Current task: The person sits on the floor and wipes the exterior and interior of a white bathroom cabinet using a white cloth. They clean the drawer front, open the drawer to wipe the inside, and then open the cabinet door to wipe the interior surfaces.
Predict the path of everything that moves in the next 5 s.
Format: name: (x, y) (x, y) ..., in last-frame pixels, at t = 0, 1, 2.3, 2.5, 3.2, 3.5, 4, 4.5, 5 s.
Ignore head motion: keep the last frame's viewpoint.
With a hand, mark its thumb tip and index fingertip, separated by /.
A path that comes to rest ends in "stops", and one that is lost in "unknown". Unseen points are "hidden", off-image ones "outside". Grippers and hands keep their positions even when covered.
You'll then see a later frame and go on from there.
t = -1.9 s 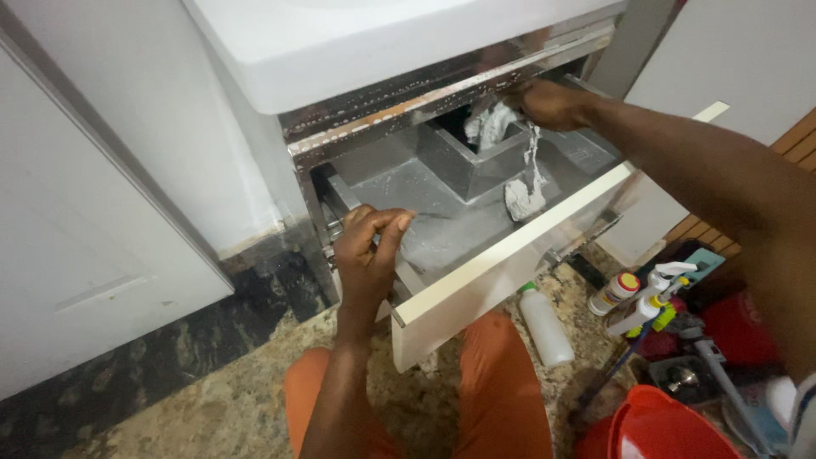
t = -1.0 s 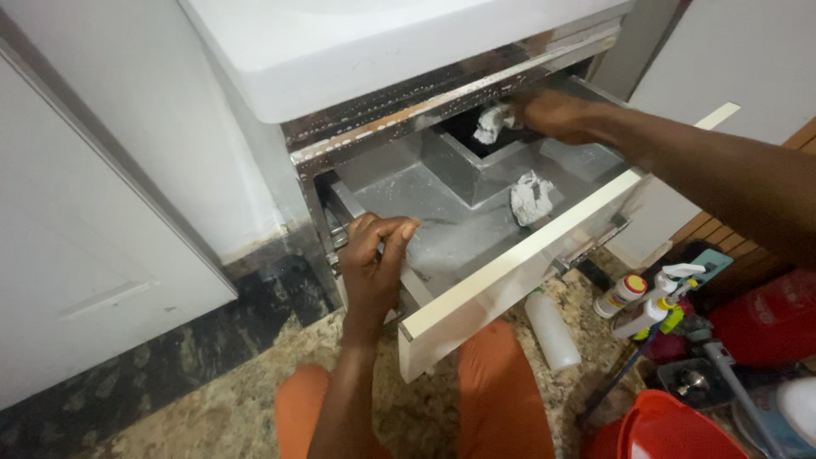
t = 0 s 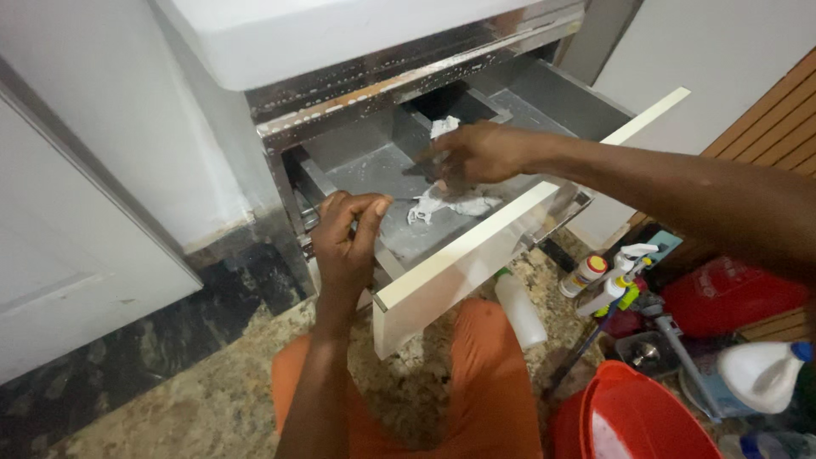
crumpled white cloth: (444, 130) (438, 232) (384, 160) (405, 155) (390, 143) (352, 170) (361, 181) (321, 167) (357, 221)
left hand: (386, 205)/(385, 205) (395, 207)/(395, 207) (394, 207)/(391, 206) (394, 208)/(393, 207) (394, 204)/(392, 204) (395, 205)/(394, 205) (375, 203)/(357, 188) (335, 235)/(323, 211) (338, 241)/(327, 235)
right hand: (455, 181)/(442, 169) (468, 236)/(450, 236) (400, 178)/(402, 157) (409, 146)/(411, 128) (400, 160)/(391, 149) (375, 205)/(352, 178) (368, 197)/(360, 178) (345, 189)/(317, 170) (441, 211)/(415, 189)

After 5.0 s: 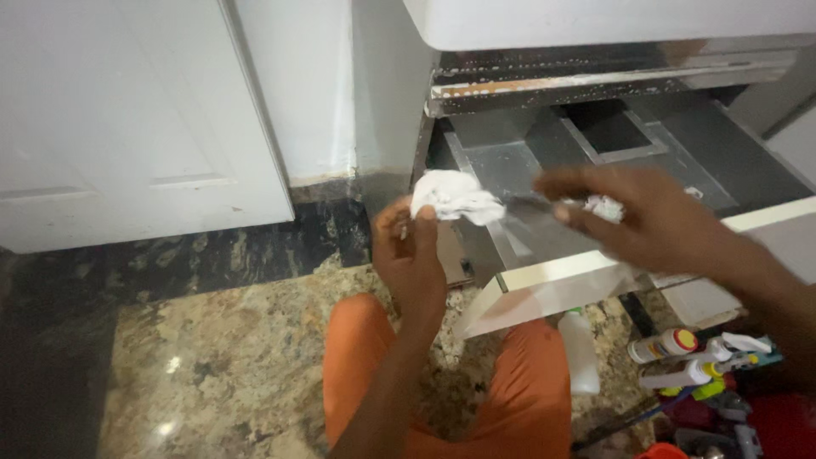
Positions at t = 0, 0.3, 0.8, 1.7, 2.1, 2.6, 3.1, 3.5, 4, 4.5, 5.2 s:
crumpled white cloth: (455, 198) (449, 179) (444, 159) (505, 167) (525, 174) (523, 190) (523, 190) (495, 166) (512, 203) (511, 213) (490, 193)
torn piece of white cloth: (606, 208) (606, 208) (606, 208) (606, 208) (606, 208) (606, 208) (549, 134) hidden hidden hidden hidden
left hand: (432, 213)/(422, 204) (451, 209)/(442, 196) (441, 179)/(435, 153) (503, 167)/(507, 156) (515, 160)/(524, 146) (494, 176)/(506, 166) (487, 171)/(503, 159) (486, 168)/(499, 154) (486, 161)/(497, 150) stops
right hand: (556, 215)/(533, 182) (560, 229)/(550, 209) (554, 225)/(545, 212) (563, 226)/(552, 209) (571, 204)/(561, 192) (646, 225)/(621, 194) (575, 147)/(568, 126) (520, 189)/(518, 175) (534, 186)/(511, 171) (528, 226)/(487, 182) (506, 197)/(510, 182)

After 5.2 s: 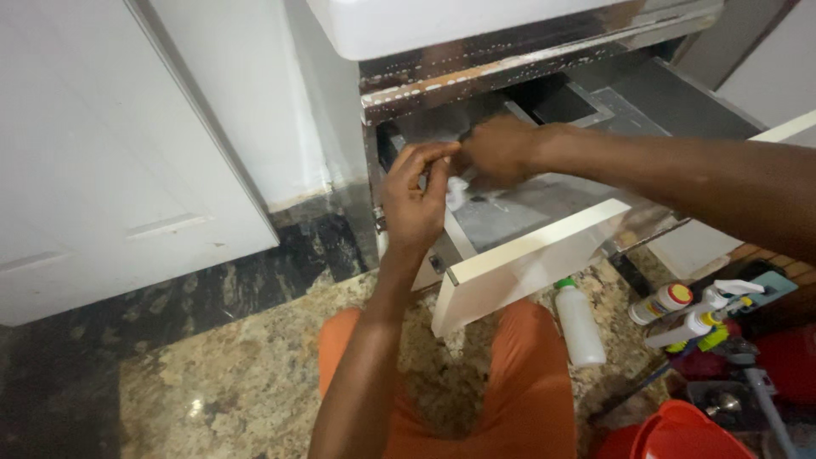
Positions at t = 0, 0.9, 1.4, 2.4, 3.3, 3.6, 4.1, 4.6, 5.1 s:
crumpled white cloth: (458, 191) (658, 147) (620, 108) (634, 99) (617, 151) (518, 218) (601, 196) (585, 186) hidden
left hand: (443, 159)/(453, 146) (452, 164)/(461, 154) (454, 162)/(464, 153) (464, 160)/(475, 152) (462, 154)/(473, 142) (457, 152)/(469, 141) (452, 150)/(463, 139) (466, 150)/(478, 138) (460, 152)/(471, 142)
right hand: (474, 194)/(476, 180) (655, 151)/(649, 150) (613, 115)/(614, 107) (628, 112)/(621, 94) (616, 161)/(619, 151) (546, 212)/(511, 207) (557, 205)/(546, 218) (582, 213)/(560, 165) (678, 151)/(672, 148)

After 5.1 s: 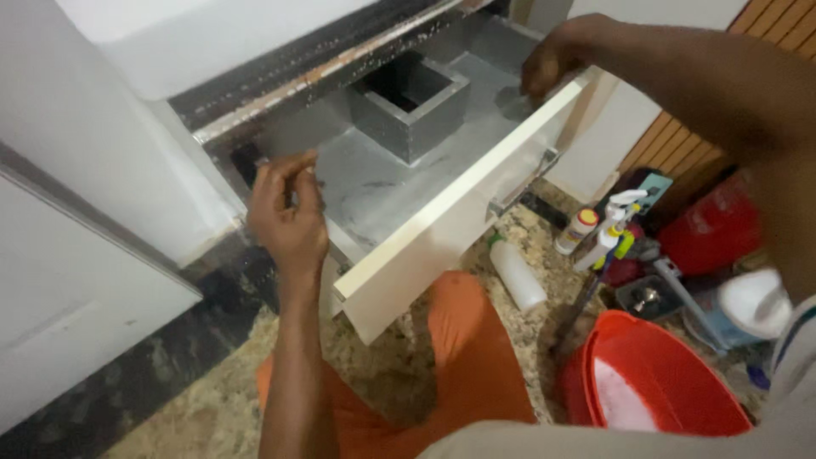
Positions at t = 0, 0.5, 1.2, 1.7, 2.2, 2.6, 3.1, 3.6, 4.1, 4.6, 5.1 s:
crumpled white cloth: hidden hidden hidden (515, 122) (420, 128) (481, 103) (547, 157) (528, 152) (365, 167) (385, 220) (416, 231)
white-fronted drawer with gray interior: (436, 172) (436, 172) (436, 172) (436, 172) (436, 172) (436, 172) (436, 172) (445, 115) (368, 104) (302, 237) (302, 237)
left hand: (299, 164)/(306, 152) (302, 173)/(310, 163) (302, 168)/(308, 157) (308, 166)/(317, 155) (308, 160)/(315, 150) (307, 162)/(314, 149) (320, 169)/(326, 157) (379, 269)/(304, 176) (279, 178)/(164, 147) (263, 171)/(151, 151) (359, 226)/(356, 216)
right hand: (527, 104)/(526, 101) (572, 58)/(571, 65) (571, 66)/(561, 64) (516, 129)/(494, 110) (451, 147)/(419, 105) (493, 121)/(477, 82) (521, 173)/(564, 120) (493, 173)/(549, 131) (351, 189)/(373, 144) (386, 234)/(384, 198) (409, 246)/(422, 221)

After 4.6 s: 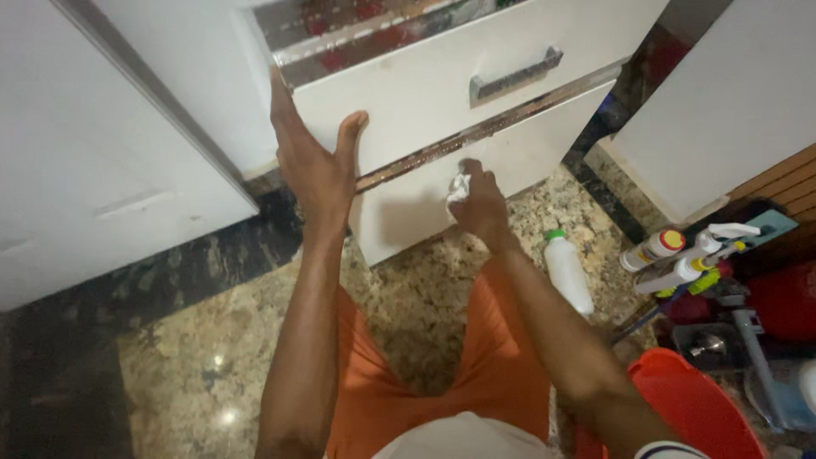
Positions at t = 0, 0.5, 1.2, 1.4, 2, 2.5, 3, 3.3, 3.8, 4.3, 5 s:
crumpled white cloth: (459, 190) (487, 207) (504, 135) (538, 127) (463, 251) (336, 237) (400, 322) (383, 293) (373, 238) (390, 254) (366, 253)
white cabinet door with small knob: (411, 210) (411, 210) (406, 213) (405, 219) (383, 286) (369, 316) (371, 312) (369, 314) (368, 308) (369, 302) (360, 300)
left hand: (367, 115)/(277, 76) (438, 189)/(436, 179) (454, 197)/(455, 171) (457, 213)/(463, 194) (392, 331)/(397, 335) (338, 297)/(348, 290) (367, 275)/(326, 253) (359, 278)/(324, 251) (354, 266)/(325, 237) (360, 260)/(324, 234) (345, 243)/(320, 226)
right hand: (457, 204)/(463, 168) (477, 221)/(496, 199) (504, 139)/(519, 128) (534, 133)/(553, 111) (471, 265)/(467, 234) (338, 255)/(317, 239) (403, 332)/(386, 308) (390, 308)/(369, 284) (384, 246)/(374, 227) (388, 262)/(388, 239) (365, 264)/(364, 239)

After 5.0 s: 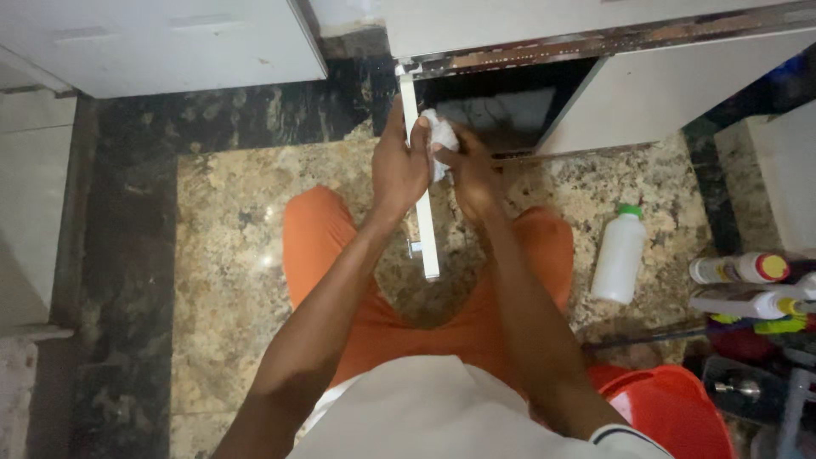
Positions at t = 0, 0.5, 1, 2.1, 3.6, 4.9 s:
crumpled white cloth: (440, 140) (437, 141) (451, 234) (435, 134) (592, 86) outside
white cabinet door with small knob: (420, 181) (419, 188) (421, 196) (419, 192) (452, 140) (473, 115)
white cabinet door: (663, 92) (663, 92) (663, 92) (663, 92) (673, 69) (767, 156)
left hand: (423, 112)/(400, 85) (409, 131)/(398, 108) (413, 134)/(401, 109) (408, 134)/(399, 112) (536, 130)/(533, 102) (492, 76)/(538, 45)
right hand: (436, 151)/(443, 125) (434, 162)/(441, 135) (449, 247)/(451, 218) (426, 138)/(425, 110) (554, 74)/(656, 56) outside

